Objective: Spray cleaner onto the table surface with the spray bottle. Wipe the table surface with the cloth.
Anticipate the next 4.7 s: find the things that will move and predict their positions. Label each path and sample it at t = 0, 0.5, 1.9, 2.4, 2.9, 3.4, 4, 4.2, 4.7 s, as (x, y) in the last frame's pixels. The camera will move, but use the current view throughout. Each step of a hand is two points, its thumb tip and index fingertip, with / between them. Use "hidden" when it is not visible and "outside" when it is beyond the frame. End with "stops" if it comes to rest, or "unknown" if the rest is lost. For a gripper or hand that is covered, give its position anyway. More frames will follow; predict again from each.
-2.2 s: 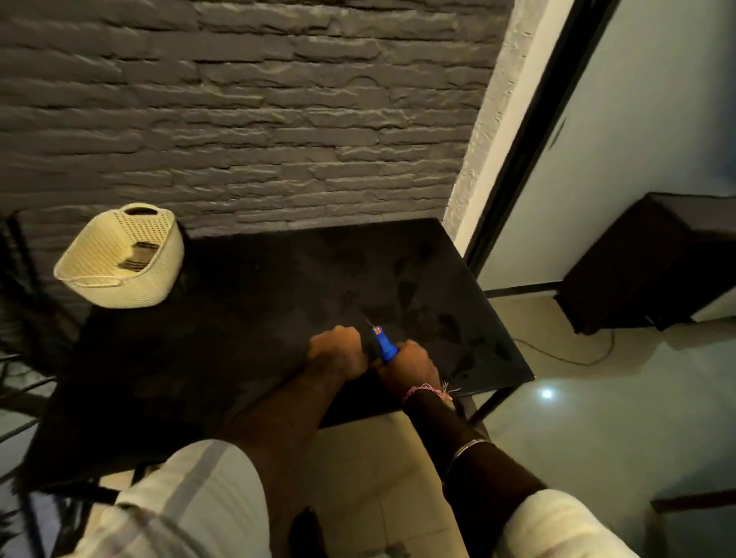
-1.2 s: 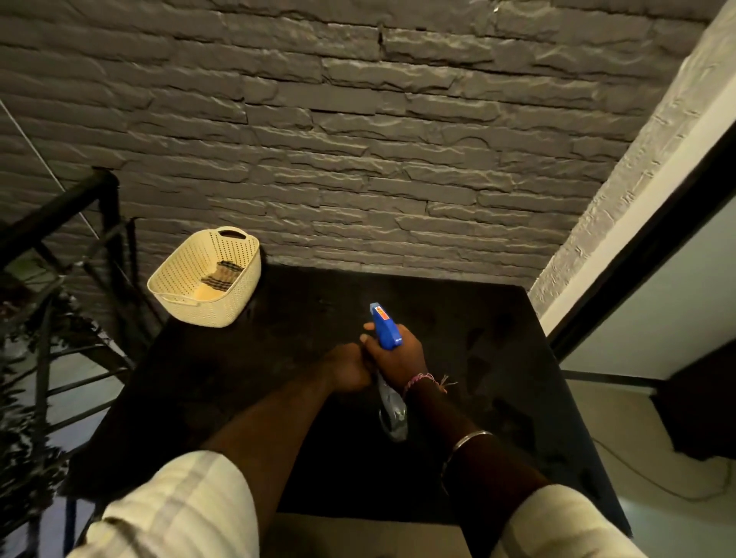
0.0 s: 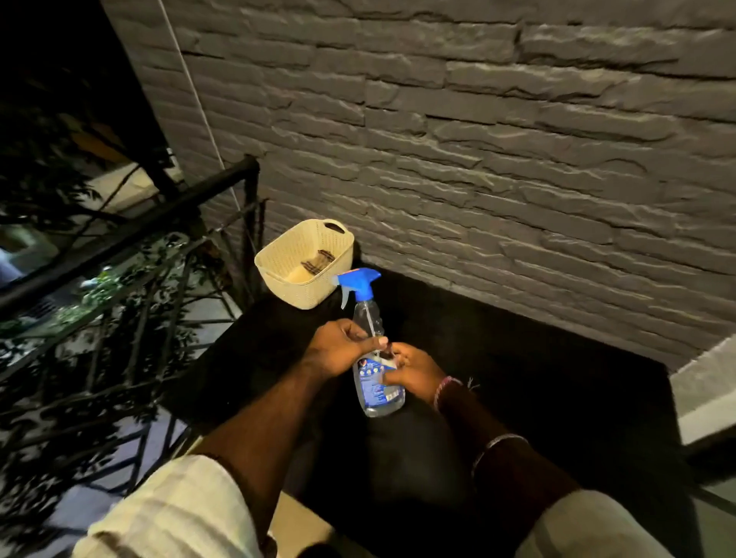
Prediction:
clear spray bottle with blue trigger: (373, 351) (311, 293) (296, 263) (297, 263) (294, 257) (282, 249) (294, 256) stops
checked cloth: (319, 262) (319, 262) (319, 262) (315, 258) (311, 253) (323, 247) (431, 352) (483, 409) (511, 404)
left hand: (387, 342)/(364, 345) (313, 279)/(301, 281) (294, 252)/(281, 251) (290, 264)/(278, 256) (287, 252)/(275, 247) (294, 258)/(286, 253) (426, 342)/(421, 337) (476, 390)/(479, 388) (517, 395)/(502, 384)
right hand: (383, 385)/(380, 359) (304, 313)/(312, 312) unknown

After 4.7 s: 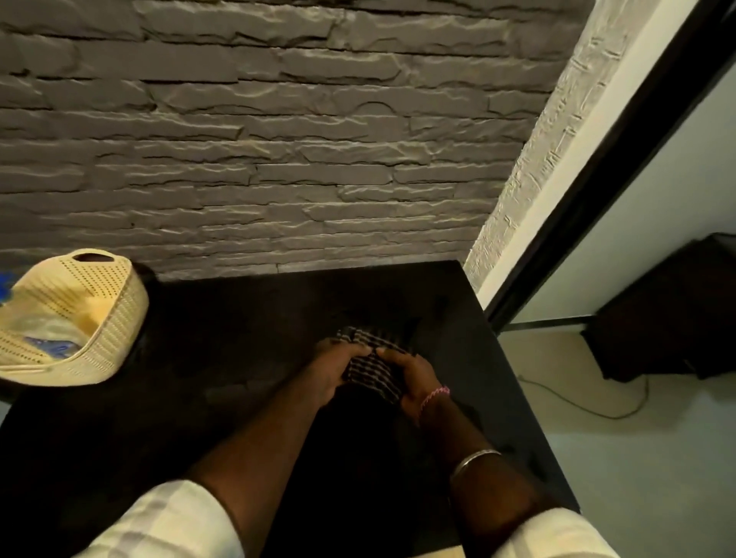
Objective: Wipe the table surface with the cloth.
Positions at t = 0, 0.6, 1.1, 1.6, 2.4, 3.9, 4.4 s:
checked cloth: (373, 362) (388, 351) (412, 303) (405, 306) (386, 276) (441, 288) (431, 320)
left hand: (374, 352)/(360, 346) (369, 340)/(364, 340) (378, 333)/(373, 328) (381, 321)/(374, 304) (376, 293)/(367, 280) (402, 313)/(388, 295) (413, 336)/(403, 316)
right hand: (374, 354)/(373, 350) (399, 342)/(400, 330) (399, 320)/(399, 314) (384, 319)/(388, 300) (380, 293)/(376, 275) (421, 303)/(431, 284) (422, 341)/(424, 317)

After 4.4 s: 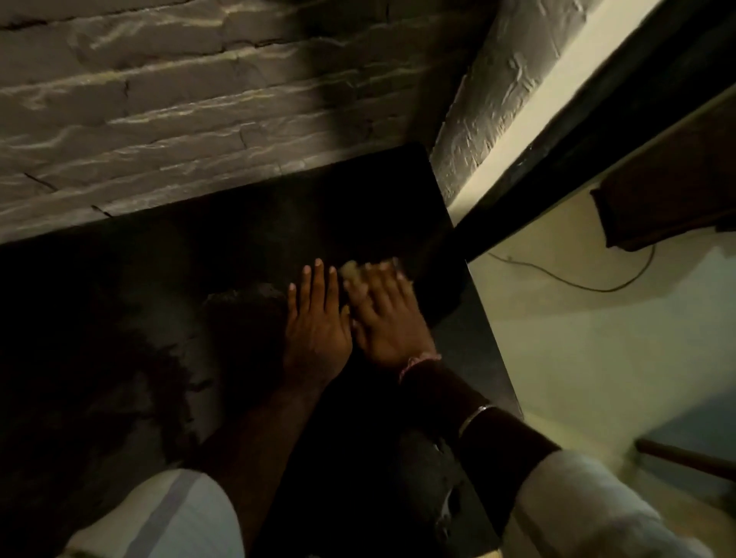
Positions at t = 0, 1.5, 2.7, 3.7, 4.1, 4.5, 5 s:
checked cloth: (369, 278) (400, 455) (422, 437) (315, 333) (328, 417) (352, 483) outside
left hand: (342, 307)/(325, 272) (369, 478)/(354, 424) (377, 548)/(358, 459) (276, 524)/(204, 476) outside/(204, 532) outside outside
right hand: (354, 316)/(356, 274) (386, 509)/(385, 459) (405, 480)/(408, 433) (305, 375)/(297, 330) (326, 463)/(309, 423) (344, 534)/(333, 483) outside

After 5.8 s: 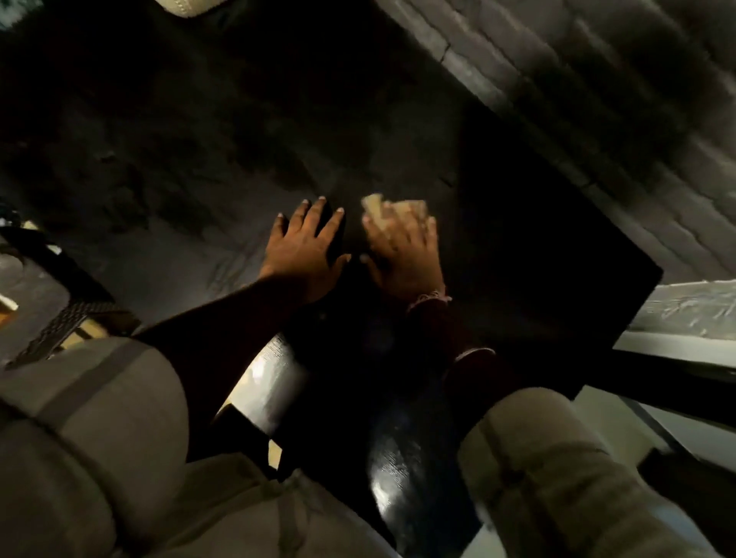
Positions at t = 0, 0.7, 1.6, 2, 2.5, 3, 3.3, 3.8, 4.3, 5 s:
checked cloth: (392, 216) (466, 150) outside outside (267, 45) (272, 147) (356, 158) (343, 219) (239, 274) (329, 421)
left hand: (348, 254)/(337, 207) (382, 175)/(386, 138) (268, 72)/(261, 37) (228, 64)/(218, 26) (208, 120)/(189, 76) (233, 186)/(211, 136) (253, 232)/(235, 178) (241, 272)/(228, 216) (177, 301)/(178, 252) (209, 379)/(239, 328)
right hand: (366, 259)/(371, 218) (417, 162)/(449, 141) (309, 22)/outside (254, 14)/outside (256, 82)/(263, 47) (255, 199)/(264, 152) (321, 198)/(345, 159) (303, 252)/(335, 211) (224, 327)/(228, 283) (284, 406)/(332, 411)

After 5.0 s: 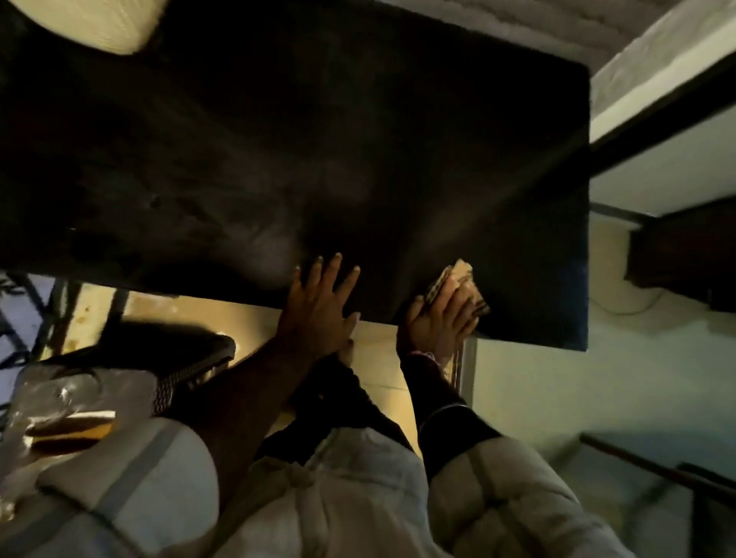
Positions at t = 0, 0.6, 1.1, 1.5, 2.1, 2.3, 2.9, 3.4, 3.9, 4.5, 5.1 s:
checked cloth: (458, 288) (301, 254) (218, 218) (272, 160) (265, 126) (184, 142) (123, 102) (44, 85) outside outside (19, 240)
left hand: (359, 312)/(354, 264) (265, 294)/(243, 255) (205, 271)/(168, 240) (215, 236)/(164, 210) (213, 196)/(172, 161) (179, 196)/(138, 170) (126, 160)/(81, 133) (59, 163)/(10, 139) (22, 183)/outside (25, 254)/outside (91, 308)/(24, 292)
right hand: (420, 301)/(452, 284) (281, 307)/(282, 261) (228, 263)/(209, 227) (257, 206)/(263, 167) (257, 170)/(262, 131) (204, 188)/(174, 153) (142, 144)/(114, 105) (69, 130)/(33, 85) (4, 118)/outside (13, 205)/outside (76, 287)/(13, 262)

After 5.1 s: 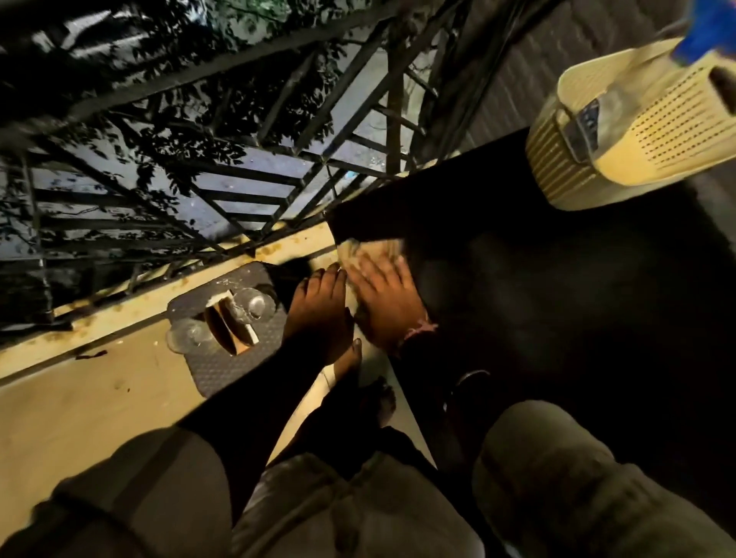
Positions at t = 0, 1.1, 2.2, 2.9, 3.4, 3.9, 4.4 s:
checked cloth: (370, 255) (476, 323) (545, 371) (580, 522) outside outside outside
left hand: (350, 328)/(334, 278) (420, 348)/(419, 314) (457, 347)/(474, 311) (525, 526)/(564, 480) outside outside outside
right hand: (360, 310)/(353, 262) (421, 348)/(451, 315) (483, 363)/(529, 349) (527, 533)/(566, 510) outside outside outside

